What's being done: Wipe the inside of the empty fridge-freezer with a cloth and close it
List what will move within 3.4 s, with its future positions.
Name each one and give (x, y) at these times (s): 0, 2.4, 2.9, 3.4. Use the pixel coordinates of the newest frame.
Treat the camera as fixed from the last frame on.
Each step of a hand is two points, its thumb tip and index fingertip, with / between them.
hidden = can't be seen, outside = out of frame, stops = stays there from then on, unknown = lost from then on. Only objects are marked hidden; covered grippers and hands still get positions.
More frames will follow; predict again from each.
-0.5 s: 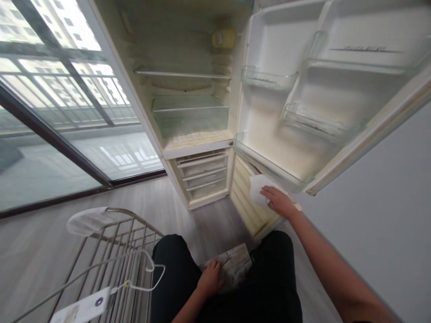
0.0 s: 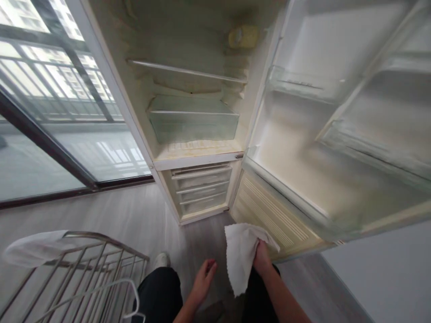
left hand: (216, 264)/(216, 264) (202, 221)/(202, 219) (202, 218)/(201, 217) (208, 226)/(207, 225)

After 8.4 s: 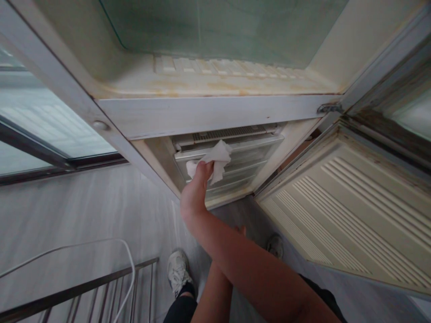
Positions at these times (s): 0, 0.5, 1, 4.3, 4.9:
white cleaning cloth: (214, 160) (194, 166) (268, 146) (227, 159) (244, 181)
white plastic freezer drawer: (232, 148) (232, 148) (232, 148) (224, 152) (229, 161)
right hand: (204, 165)/(206, 154) (171, 189)/(175, 171) (260, 138)/(268, 131) (237, 149)/(234, 149) (253, 169)/(252, 169)

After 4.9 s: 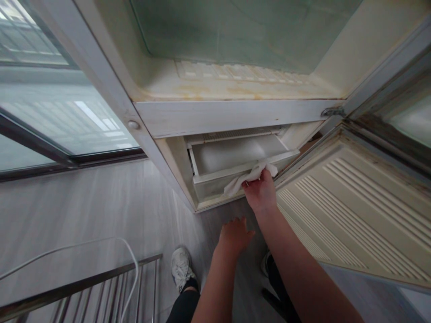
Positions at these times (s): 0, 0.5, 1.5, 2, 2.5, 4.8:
white cleaning cloth: (251, 179) (253, 200) (207, 188) (241, 182) hidden hidden
white plastic freezer drawer: (239, 160) (245, 170) (232, 167) stops
left hand: (253, 231)/(245, 224) (253, 232)/(246, 226) (257, 231)/(249, 224) (254, 228)/(246, 218) (255, 221)/(242, 204) (259, 219)/(246, 206)
right hand: (260, 167)/(259, 167) (267, 189)/(264, 188) (210, 198)/(207, 201) (244, 193)/(246, 192) unknown

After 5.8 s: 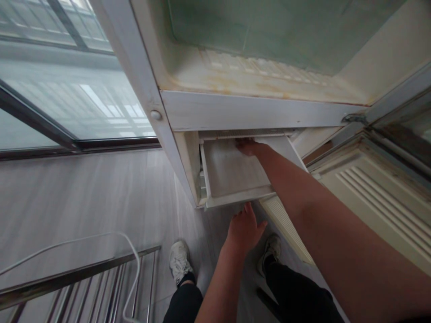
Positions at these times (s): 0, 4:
right hand: (237, 150)/(230, 145) (264, 141)/(263, 140)

